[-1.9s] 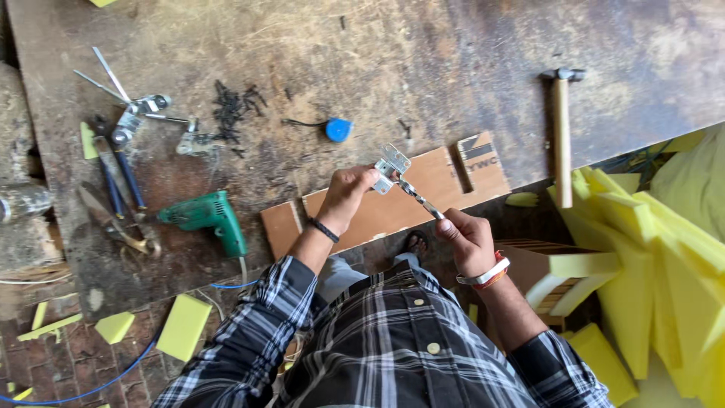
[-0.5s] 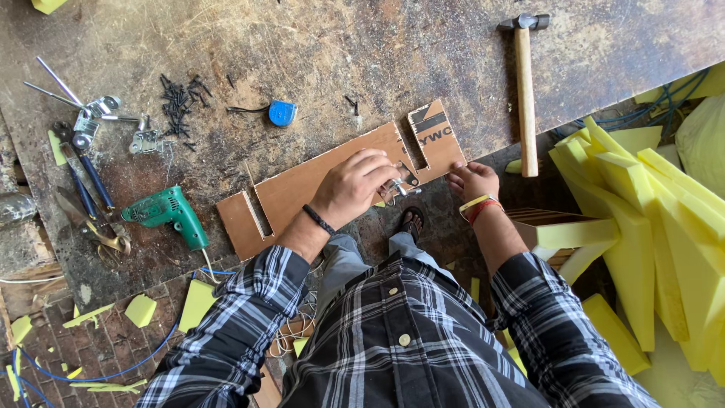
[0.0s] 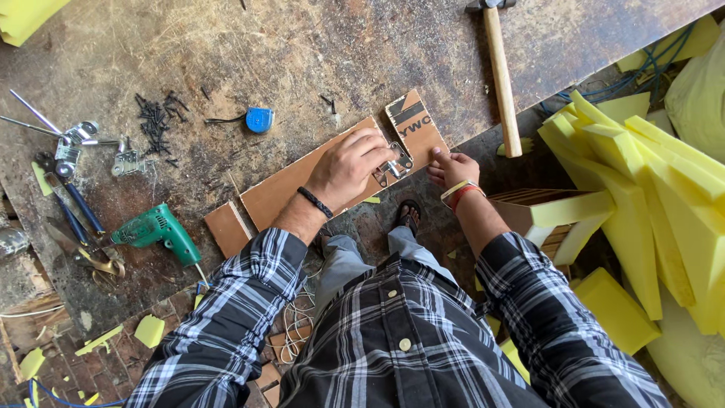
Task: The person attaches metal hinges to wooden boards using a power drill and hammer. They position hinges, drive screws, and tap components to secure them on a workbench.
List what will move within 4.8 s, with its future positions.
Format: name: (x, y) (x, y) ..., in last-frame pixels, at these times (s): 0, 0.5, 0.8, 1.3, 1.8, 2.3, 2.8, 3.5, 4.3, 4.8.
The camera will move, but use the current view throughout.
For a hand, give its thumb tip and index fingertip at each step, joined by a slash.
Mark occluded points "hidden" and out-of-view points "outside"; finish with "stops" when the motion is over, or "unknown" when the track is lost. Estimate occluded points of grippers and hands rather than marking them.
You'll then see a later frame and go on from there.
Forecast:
metal hinge: (393, 165) (411, 174) (409, 171) (403, 159) (405, 163) (406, 164) (392, 153) stops
slotted brown plywood board: (328, 176) (331, 189) (331, 190) (329, 190) (330, 190) (330, 190) (329, 190) (324, 191) (320, 193) (328, 196)
left hand: (374, 157)/(393, 153) (403, 161)/(414, 161) (402, 158)/(413, 158) (404, 168)/(394, 123) (407, 171)/(398, 125) (410, 172)/(400, 124) (344, 233)/(328, 161) (346, 229)/(329, 161) (347, 229)/(328, 161) (313, 198)/(305, 175)
right hand: (434, 143)/(439, 152) (442, 175)/(445, 182) (442, 175)/(446, 183) (442, 175)/(448, 182) (443, 175)/(449, 182) (444, 176)/(449, 182) (443, 168)/(447, 175) (429, 166)/(436, 156) (421, 162)/(422, 151) (370, 156)/(371, 148)

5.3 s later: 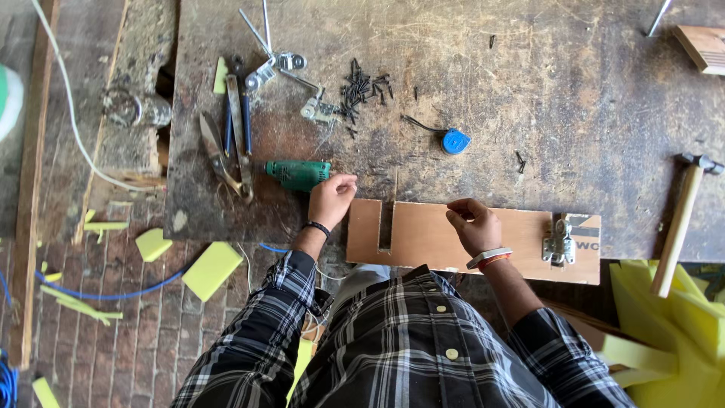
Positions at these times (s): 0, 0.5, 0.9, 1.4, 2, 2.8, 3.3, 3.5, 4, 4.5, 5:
metal hinge: (560, 241) (560, 241) (560, 241) (560, 241) (560, 241) (548, 262) (545, 267) stops
blue tape measure: (455, 142) (458, 148) (455, 188) (515, 299) (546, 344) (557, 335) (552, 341) (551, 340) stops
left hand: (356, 185)/(356, 176) (368, 173)/(372, 168) (389, 211)/(394, 204) (487, 276)/(489, 280) (543, 284)/(537, 275) (529, 265)/(542, 227) (523, 268)/(539, 233) stops
right hand: (450, 214)/(452, 208) (447, 180)/(462, 142) (444, 186)/(463, 181) (494, 316)/(507, 276) (537, 316)/(530, 316) (546, 309)/(536, 311) (540, 315)/(531, 317) stops

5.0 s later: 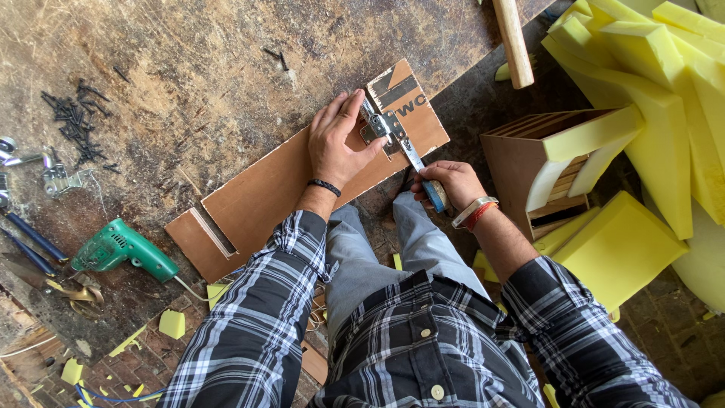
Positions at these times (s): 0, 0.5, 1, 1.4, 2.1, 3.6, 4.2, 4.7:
blue tape measure: (435, 195) (436, 195) (436, 195) (436, 197) (408, 211) (435, 197) stops
right hand: (426, 170)/(420, 176) (427, 170)/(419, 177) (427, 169)/(419, 176) (426, 171)/(420, 177) (400, 184)/(393, 192) (426, 172)/(421, 180) stops

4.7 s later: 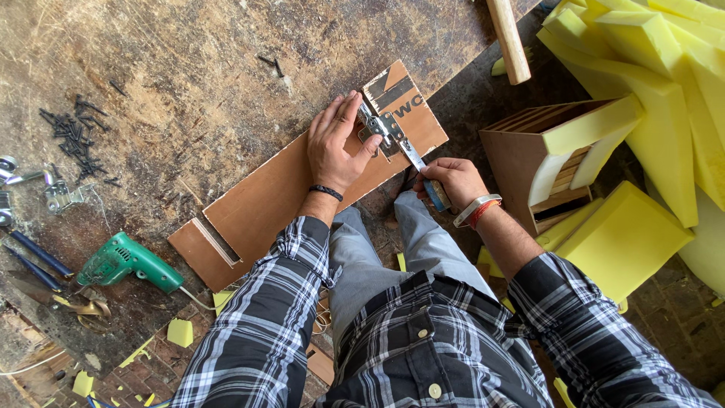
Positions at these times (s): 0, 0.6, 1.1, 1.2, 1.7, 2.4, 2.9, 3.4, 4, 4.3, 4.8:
metal hinge: (379, 127) (380, 127) (364, 107) stops
blue tape measure: (436, 195) (436, 196) (432, 196) (396, 179) (270, 139) (135, 75) stops
green power drill: (120, 258) (120, 258) (120, 258) (120, 258) (120, 258) (101, 230) (127, 259) (200, 325) (458, 204) (468, 172) (470, 169)
black screw: (279, 68) (279, 68) (279, 68) (279, 68) (279, 68) (279, 68) (279, 68) (279, 68) (279, 68) (279, 68) (340, 97)
right hand: (427, 170)/(420, 175) (426, 169)/(420, 177) (432, 153)/(413, 172) (406, 147)/(389, 158) (351, 109)/(350, 114) (271, 176)/(275, 176) (242, 226)/(249, 222) (304, 337)/(261, 286) (475, 256)/(477, 234) (483, 232)/(481, 213) (478, 227)/(481, 210)

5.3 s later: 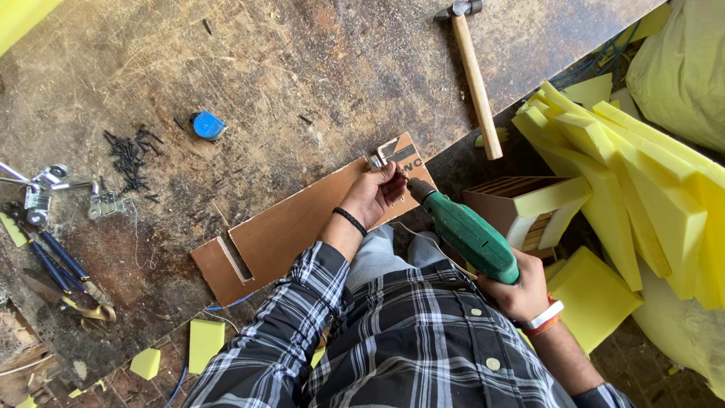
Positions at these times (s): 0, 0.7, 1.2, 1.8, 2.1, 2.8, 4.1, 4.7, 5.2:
metal hinge: (378, 163) (388, 182) (389, 181) (389, 182) (389, 182) (390, 179) (397, 188) stops
green power drill: (469, 235) (463, 249) (460, 249) (458, 247) (459, 246) (442, 200) (457, 224) (458, 210) (458, 211)
black screw: (402, 176) (406, 192) (404, 191) (403, 190) (403, 190) (390, 183) hidden hidden hidden
left hand: (390, 162)/(398, 169) (384, 183)/(372, 160) (396, 199)/(393, 172) (396, 199)/(393, 172) (397, 200)/(394, 172) (398, 199)/(395, 170) (397, 212)/(417, 195) stops
right hand: (481, 278)/(481, 258) (482, 289)/(488, 268) (475, 286)/(483, 262) (474, 285)/(485, 263) (473, 283)/(485, 264) (462, 231)/(468, 210) (469, 261)/(488, 245) (474, 248)/(499, 237) (473, 248)/(499, 237)

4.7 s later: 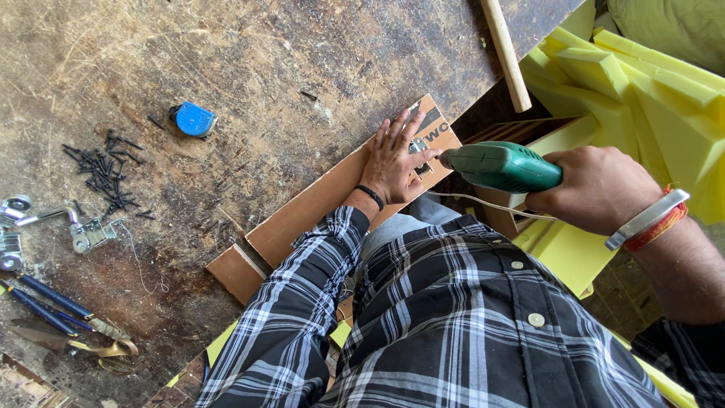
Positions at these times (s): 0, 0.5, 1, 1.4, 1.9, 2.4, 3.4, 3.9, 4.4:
green power drill: (501, 167) (500, 168) (500, 169) (492, 185) (490, 196) (482, 193) (477, 193) (467, 198) (489, 186)
left hand: (417, 176)/(435, 154) (415, 175)/(434, 153) (415, 174)/(435, 153) (418, 145)/(414, 127) (416, 146)/(414, 128) (413, 148)/(413, 132) (413, 147)/(412, 134) (411, 144)/(410, 132) (401, 138)/(404, 138)
right hand: (525, 205)/(546, 188) (523, 204)/(544, 188) (521, 206)/(542, 188) (519, 222)/(529, 203) (527, 230)/(532, 217) (535, 216)/(538, 207) (533, 217)/(532, 201) (510, 230)/(514, 213) (508, 226)/(517, 216)

